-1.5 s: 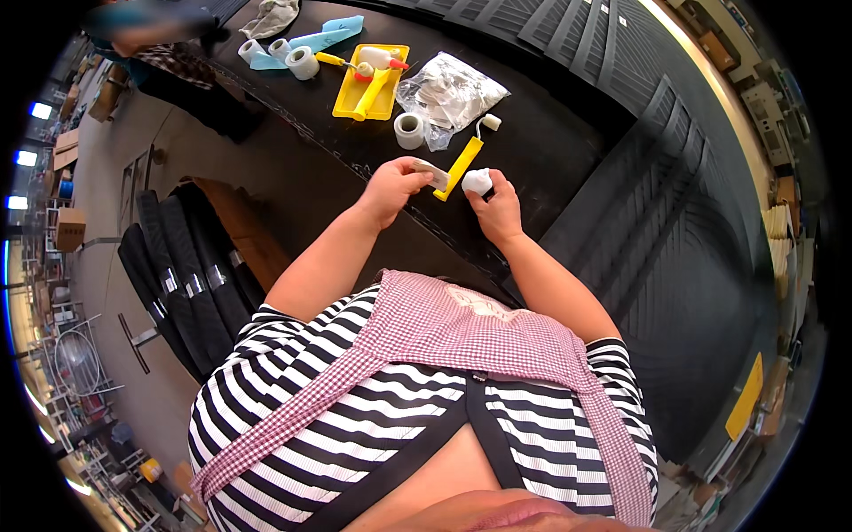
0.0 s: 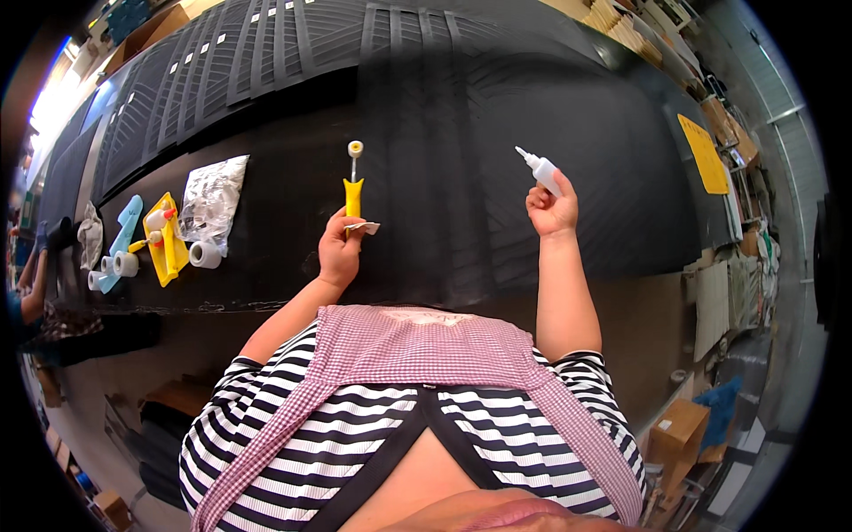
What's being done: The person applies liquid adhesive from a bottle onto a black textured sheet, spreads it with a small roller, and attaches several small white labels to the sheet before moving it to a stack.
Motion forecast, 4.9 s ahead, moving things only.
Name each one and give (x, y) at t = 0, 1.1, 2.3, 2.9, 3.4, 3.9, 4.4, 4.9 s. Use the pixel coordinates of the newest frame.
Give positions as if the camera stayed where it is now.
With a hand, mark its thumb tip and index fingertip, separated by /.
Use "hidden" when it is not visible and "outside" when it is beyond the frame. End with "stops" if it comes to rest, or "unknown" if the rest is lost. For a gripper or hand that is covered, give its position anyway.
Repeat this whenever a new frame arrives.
small yellow-handled roller: (353, 193) (332, 198) stops
white plastic glue bottle: (543, 172) (489, 104) (499, 117) stops
left hand: (363, 228)/(363, 223) (348, 231)/(349, 226) stops
right hand: (557, 170)/(551, 173) (471, 109)/(479, 106) (488, 114)/(484, 120) (496, 108)/(491, 114) (495, 113)/(491, 118) (492, 117)/(488, 121) (499, 109)/(493, 115) (491, 109)/(489, 114)

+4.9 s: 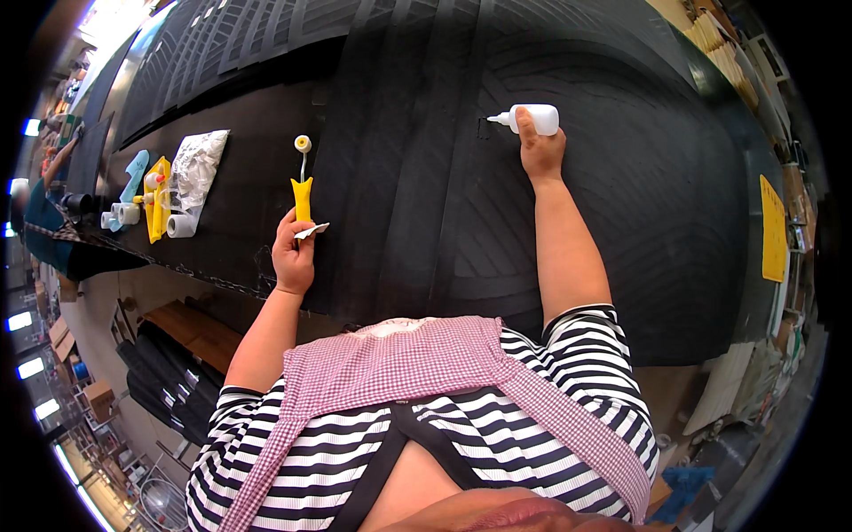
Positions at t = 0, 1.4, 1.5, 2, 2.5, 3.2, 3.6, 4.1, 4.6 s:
small yellow-handled roller: (301, 192) (304, 191) (305, 192) (375, 171) (404, 178) (408, 178) (403, 172) (404, 174) (394, 184)
white plastic glue bottle: (531, 120) (586, 145) (589, 162) (597, 172) (593, 177) stops
bunch of small white labels: (313, 230) (314, 230) (314, 225) (379, 200) (402, 205) (403, 203) (405, 200) (399, 206) (388, 224)
small white label: hidden hidden hidden hidden hidden hidden hidden (469, 179) (485, 133)
left hand: (312, 231)/(312, 228) (315, 230)/(313, 226) (312, 228)/(313, 222) (377, 200)/(377, 190) (409, 207)/(412, 199) (407, 203)/(414, 202) (405, 198)/(412, 196) (400, 210)/(402, 198) (395, 228)/(398, 220)
right hand: (521, 110)/(521, 113) (603, 144)/(576, 150) (602, 162)/(582, 166) (605, 180)/(587, 153) (414, 220)/(428, 206) (417, 204)/(421, 204) (419, 208)/(423, 204) (481, 165)/(481, 165) (494, 124)/(498, 125)

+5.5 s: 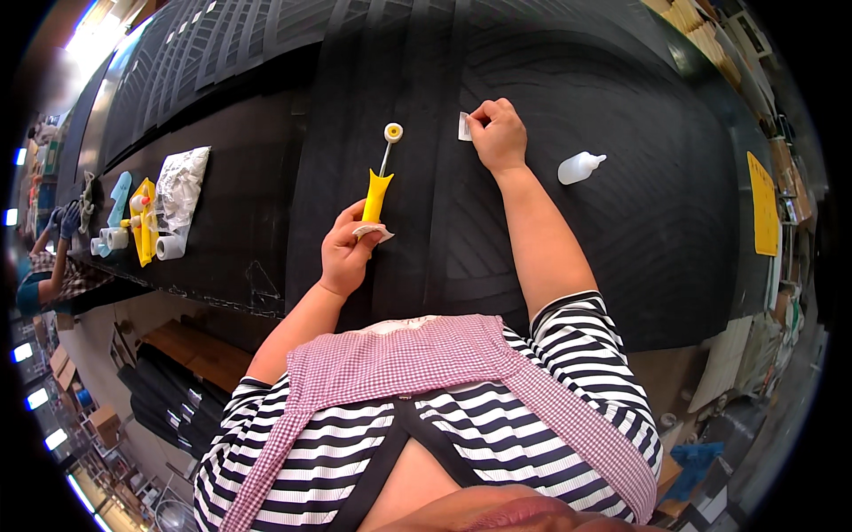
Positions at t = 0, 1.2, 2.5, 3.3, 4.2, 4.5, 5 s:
small yellow-handled roller: (377, 190) (477, 183) (474, 178) (493, 189) (504, 175) stops
white plastic glue bottle: (578, 168) (578, 168) (578, 168) (578, 168) (577, 162) (557, 137) (467, 114)
bunch of small white labels: (374, 231) (421, 235) (434, 259) (434, 260) (377, 235) stops
left hand: (380, 234)/(384, 227) (425, 234)/(436, 221) (433, 261)/(438, 255) (431, 261)/(435, 256) (379, 237)/(380, 232) stops
right hand: (472, 118)/(477, 121) (472, 221)/(489, 179) (475, 214)/(479, 175) (490, 229)/(505, 189) (558, 160)/(585, 159) (569, 148)/(552, 150) (473, 103)/(476, 103)

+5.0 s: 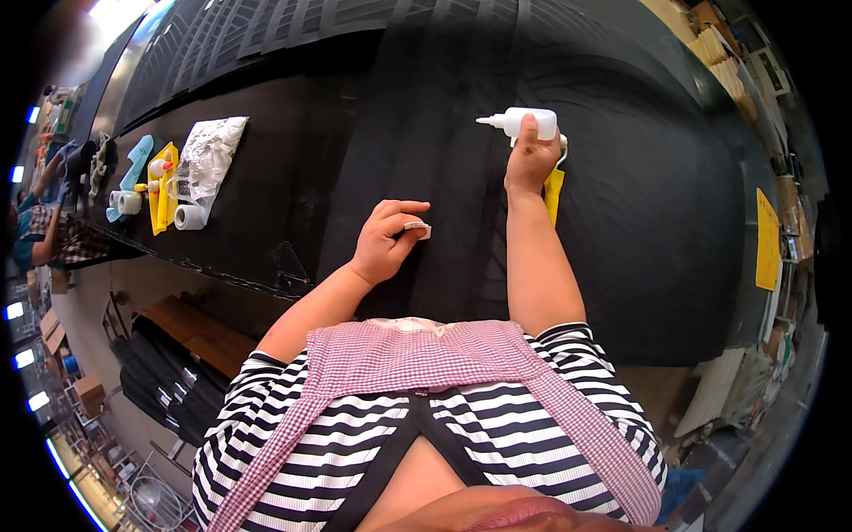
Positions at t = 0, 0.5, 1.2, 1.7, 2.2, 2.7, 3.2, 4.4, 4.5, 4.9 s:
white plastic glue bottle: (526, 124) (502, 112) (508, 120) (504, 128) (520, 125) (515, 128) stops
right hand: (530, 114)/(529, 114) (486, 110)/(513, 113) (493, 113)/(513, 121) (490, 123)/(508, 130) (503, 118)/(524, 126) (501, 121)/(521, 126) stops

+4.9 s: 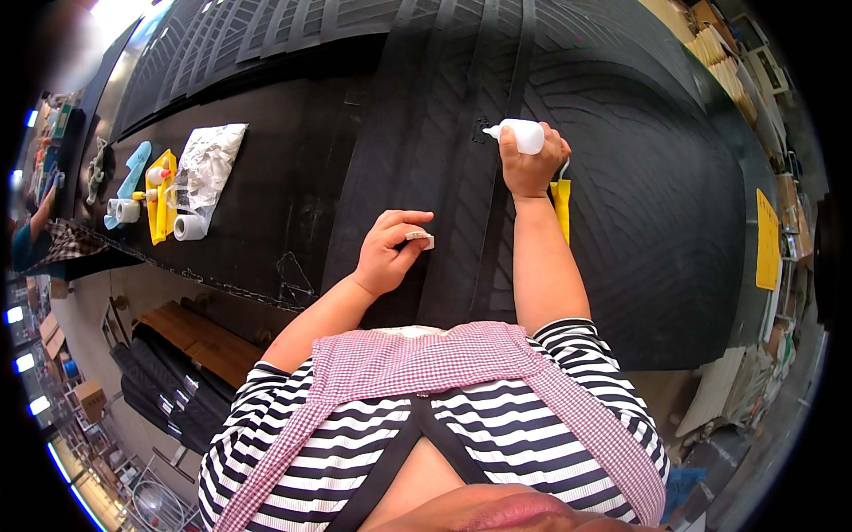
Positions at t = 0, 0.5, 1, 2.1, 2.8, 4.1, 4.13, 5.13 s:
white plastic glue bottle: (519, 136) (605, 148) (620, 184) (615, 192) stops
bunch of small white labels: (422, 238) (424, 239) (435, 223) (347, 267) (358, 253) (404, 215) (406, 216) (432, 220)
left hand: (426, 242)/(425, 239) (427, 242)/(428, 239) (429, 225)/(435, 219) (353, 269)/(363, 256) (356, 256)/(368, 243) (410, 219)/(416, 215) (410, 219)/(416, 215) (432, 228)/(433, 231)
right hand: (503, 129)/(524, 135) (616, 150)/(594, 142) (612, 178)/(607, 177) (406, 263)/(405, 255) (369, 249)/(376, 252) (424, 209)/(428, 213) (424, 209)/(428, 213) (444, 203)/(450, 203)

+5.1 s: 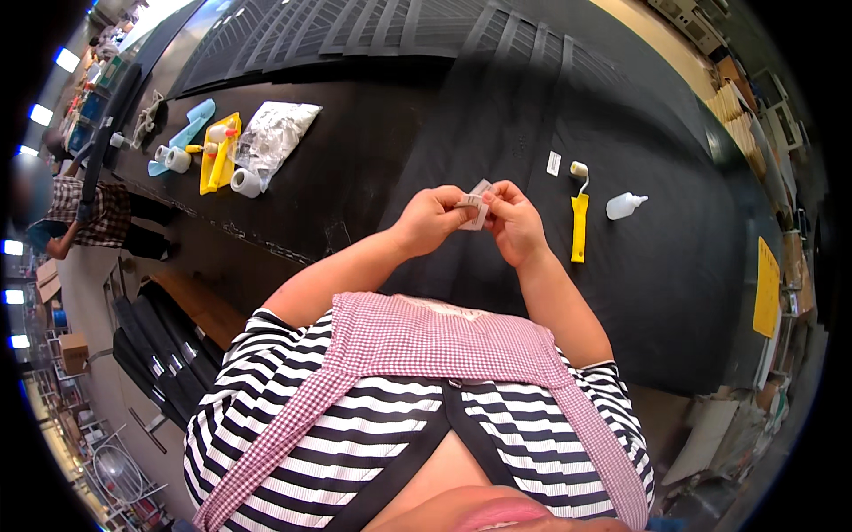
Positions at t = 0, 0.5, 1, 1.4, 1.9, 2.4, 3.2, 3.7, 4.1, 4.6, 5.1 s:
small yellow-handled roller: (579, 213) (579, 213) (579, 213) (579, 213) (579, 213) (583, 213) (589, 213) (568, 212) (567, 200) (524, 189) (523, 170)
bunch of small white labels: (474, 206) (470, 233) (468, 242) (467, 242) (473, 241) (478, 240) (485, 235) (485, 235) (481, 236) (474, 241) (472, 241)
small white label: hidden (512, 184) (517, 153) stops
left hand: (474, 211)/(473, 216) (470, 234)/(474, 232) (466, 243)/(472, 239) (466, 242)/(471, 239) unknown
right hand: (486, 193)/(490, 195) (522, 181)/(523, 181) (526, 150)/(528, 151) (524, 150)/(526, 152) (523, 151)/(528, 149) (552, 172)/(556, 155) (592, 224)/(605, 207) (565, 227)/(577, 205) (554, 227)/(563, 202) (517, 216)/(524, 188) (514, 190)/(520, 167)

